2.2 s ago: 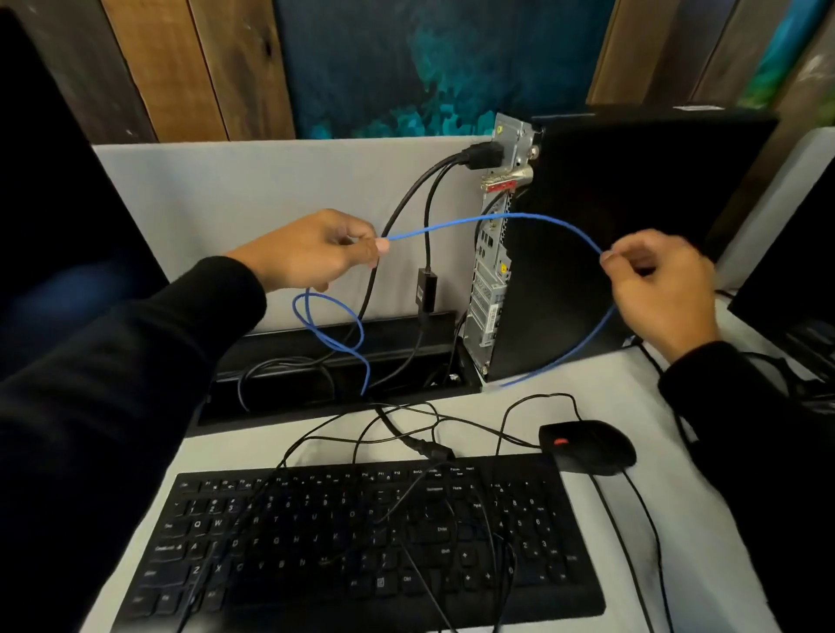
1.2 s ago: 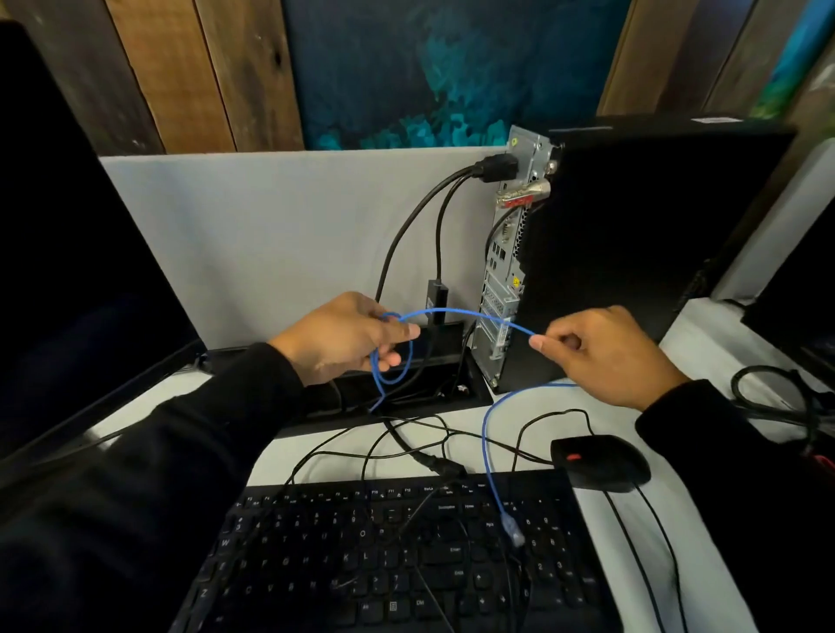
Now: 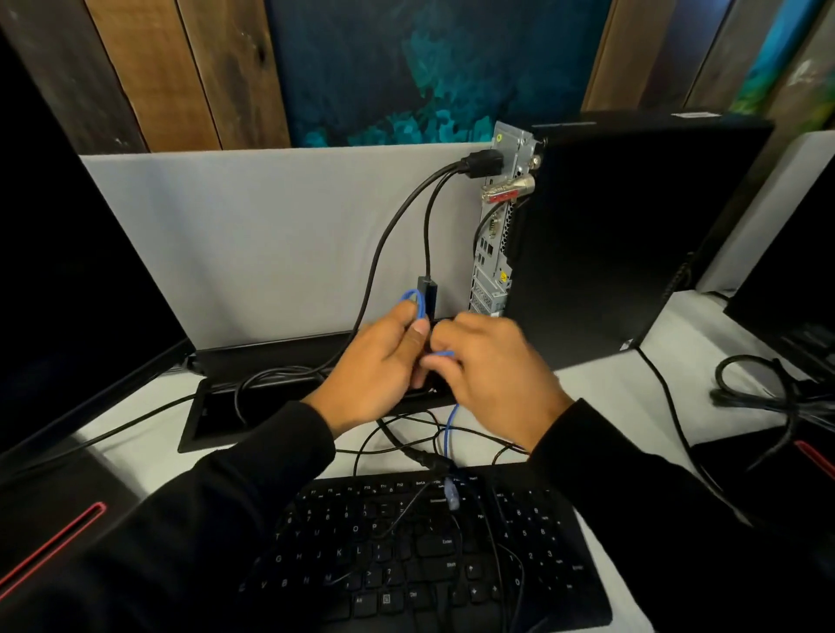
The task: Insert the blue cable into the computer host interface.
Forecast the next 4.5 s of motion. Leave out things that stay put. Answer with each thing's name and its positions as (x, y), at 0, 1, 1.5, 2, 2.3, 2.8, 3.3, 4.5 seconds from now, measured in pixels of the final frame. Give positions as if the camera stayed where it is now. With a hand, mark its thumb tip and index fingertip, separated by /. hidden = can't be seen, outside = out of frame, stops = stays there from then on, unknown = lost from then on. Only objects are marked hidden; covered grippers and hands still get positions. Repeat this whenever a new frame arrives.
blue ethernet cable: (420, 307) (387, 272) (372, 273) (396, 336) (408, 364) (337, 319) (306, 285) (370, 322)
left hand: (425, 321)/(421, 349) (361, 277)/(367, 311) (338, 282)/(356, 312) (371, 316)/(371, 346) (398, 336)/(405, 364) (289, 281)/(297, 306) (250, 260)/(262, 271) (336, 317)/(344, 332)
right hand: (428, 357)/(440, 360) (553, 256)/(537, 269) (512, 291)/(499, 289) (428, 348)/(411, 326) (416, 390)/(395, 360) (464, 321)/(465, 339) (446, 372)/(463, 382) (422, 314)/(426, 336)

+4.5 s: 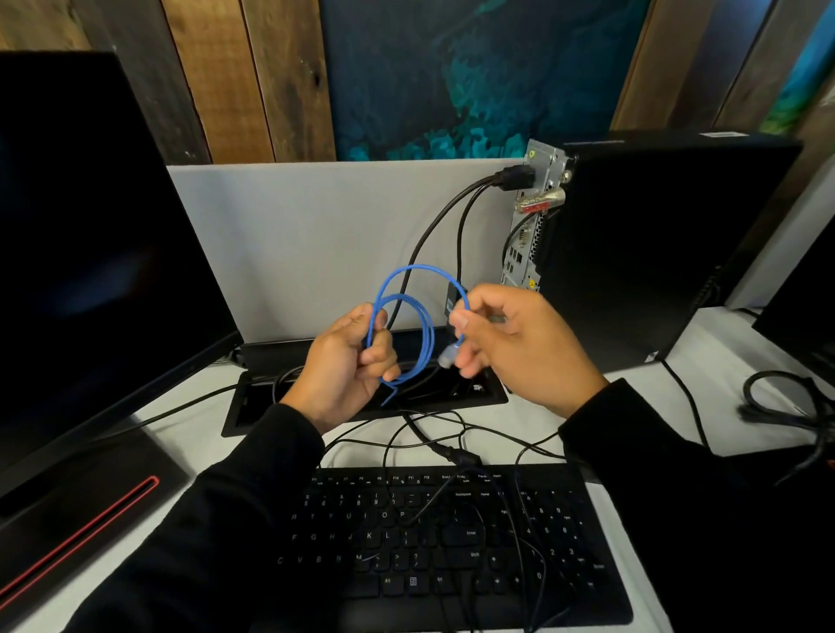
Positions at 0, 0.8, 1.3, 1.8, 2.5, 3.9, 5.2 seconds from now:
blue ethernet cable: (407, 320) (379, 335) (415, 335) (426, 310) (426, 321) (409, 343) (449, 333)
left hand: (374, 315)/(382, 328) (307, 287)/(348, 335) (386, 309)/(387, 333) (408, 289)/(415, 307) (407, 317)/(430, 316) (373, 285)/(390, 336) (431, 347)/(421, 375)
right hand: (457, 314)/(459, 334) (444, 326)/(451, 336) (494, 294)/(490, 312) (512, 227)/(538, 242) (521, 264)/(513, 258) (476, 322)/(480, 326) (503, 299)/(480, 282)

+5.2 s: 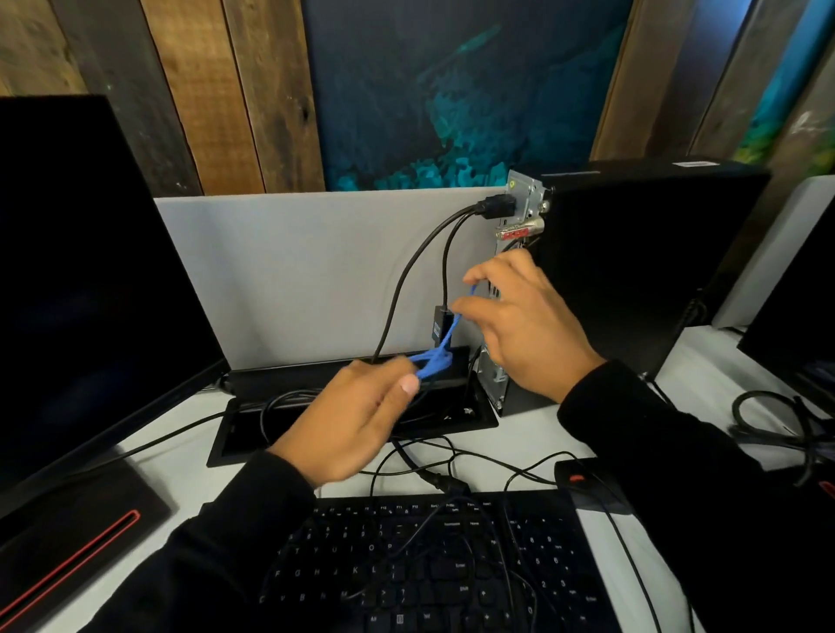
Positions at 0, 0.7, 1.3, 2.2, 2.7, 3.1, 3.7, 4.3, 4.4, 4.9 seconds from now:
blue ethernet cable: (434, 359) (457, 374) (459, 365) (429, 354) (446, 379) (452, 356) (427, 356) (429, 388) stops
left hand: (415, 375)/(406, 403) (425, 368)/(422, 356) (445, 368)/(473, 382) (435, 368)/(444, 400) (438, 383)/(428, 411) (444, 345)/(448, 325) (356, 269)/(415, 292) (355, 269)/(358, 308) (363, 259)/(358, 294) (440, 284)/(441, 270)
right hand: (488, 324)/(465, 307) (458, 331)/(441, 314) (451, 280)/(443, 267) (444, 322)/(447, 317) (445, 332)/(456, 376) (471, 299)/(456, 340) (459, 353)/(451, 347) (452, 372)/(441, 353) (450, 377)/(438, 354) (455, 365)/(449, 366)

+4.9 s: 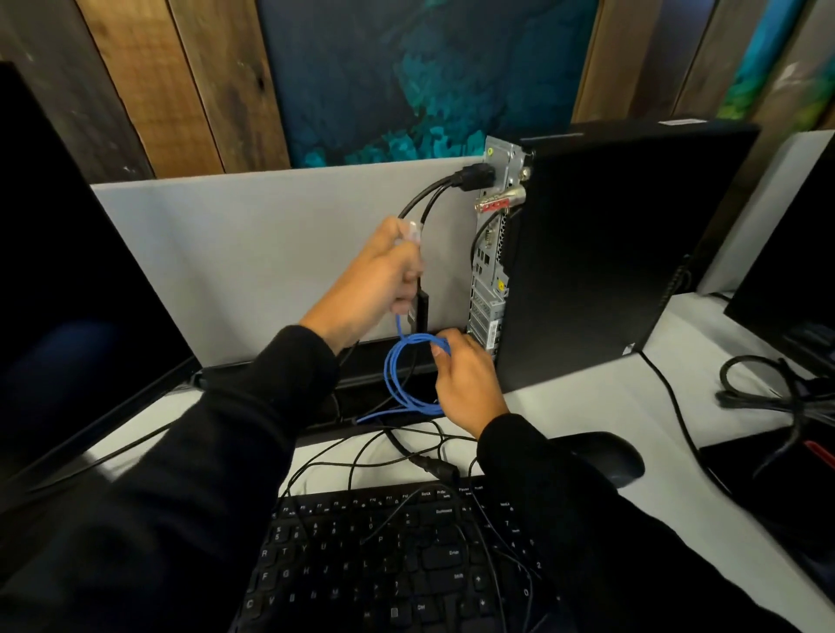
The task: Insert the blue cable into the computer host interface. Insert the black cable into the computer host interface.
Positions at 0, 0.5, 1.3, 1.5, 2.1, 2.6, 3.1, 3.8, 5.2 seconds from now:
blue ethernet cable: (412, 371) (430, 363) (436, 357) (439, 357) (457, 358) (428, 378) (415, 371) (413, 375) (427, 370)
black power cable: (424, 462) (424, 462) (424, 462) (424, 462) (424, 462) (424, 462) (424, 462) (424, 441) (420, 438)
left hand: (418, 264)/(418, 249) (459, 259)/(463, 261) (463, 257)/(459, 278) (465, 259)/(460, 280) (437, 328)/(421, 301) (402, 362)/(408, 354) (401, 380)/(403, 375) (402, 394)/(383, 423) (406, 385)/(411, 386)
right hand: (440, 348)/(434, 350) (463, 338)/(454, 329) (548, 174)/(556, 131) (547, 175)/(555, 134) (527, 256)/(554, 208) (456, 377)/(458, 373) (431, 367)/(428, 337) (414, 375)/(414, 351) (454, 384)/(441, 348)

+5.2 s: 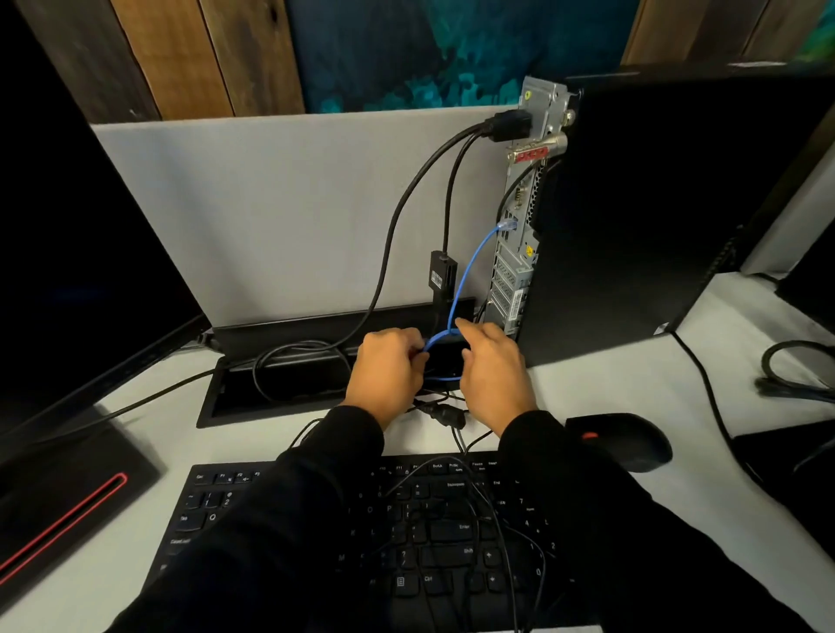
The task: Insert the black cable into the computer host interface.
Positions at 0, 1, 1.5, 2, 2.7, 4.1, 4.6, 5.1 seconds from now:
black power cable: (433, 410) (416, 371) (421, 368) (428, 373) (428, 373) (519, 360) (508, 367) (496, 368)
left hand: (421, 355)/(425, 356) (364, 370)/(367, 380) (382, 356)/(393, 359) (378, 375)/(381, 384) (444, 478)/(407, 444) (413, 371)/(429, 363) (419, 347)/(427, 341) (429, 347)/(418, 356)
right hand: (471, 356)/(459, 318) (461, 364)/(449, 324) (463, 362)/(459, 336) (456, 391)/(452, 383) (430, 403)/(440, 346) (548, 355)/(558, 340) (533, 369)/(536, 347) (514, 375)/(518, 356)

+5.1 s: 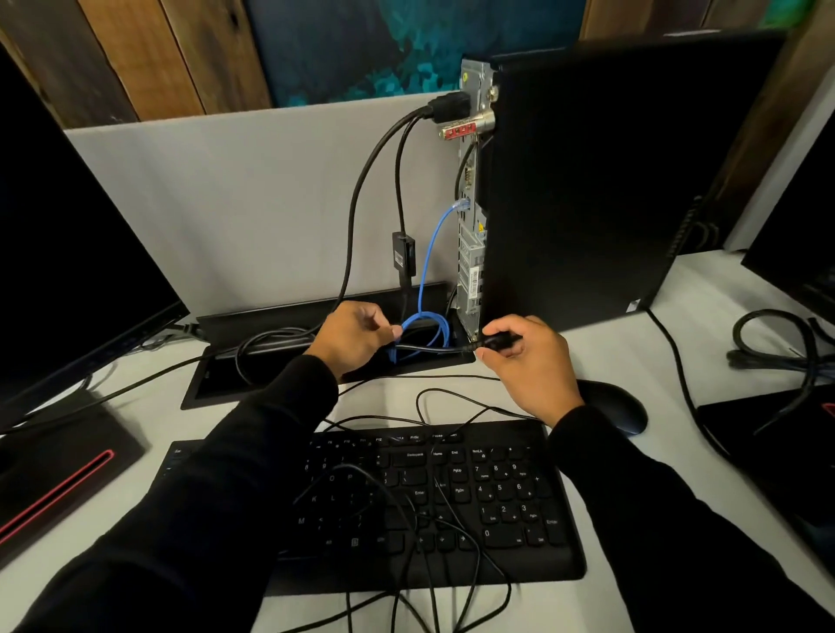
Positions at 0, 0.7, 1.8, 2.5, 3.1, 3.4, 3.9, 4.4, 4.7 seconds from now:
black power cable: (463, 347) (454, 355) (430, 328) (446, 321) (443, 344) (437, 354) (437, 354) (452, 346) (448, 321)
left hand: (399, 330)/(389, 338) (398, 350)/(391, 352) (441, 333)/(433, 304) (458, 322)/(460, 316) (427, 354)/(435, 327) (355, 421)/(354, 417) (343, 404)/(348, 408) (452, 359)/(448, 343) (445, 331)/(442, 340)
right hand: (479, 353)/(481, 334) (469, 358)/(471, 339) (486, 341)/(500, 298) (483, 342)/(512, 275) (484, 345)/(504, 293) (392, 419)/(404, 404) (434, 378)/(446, 388) (488, 348)/(495, 318) (487, 351)/(504, 285)

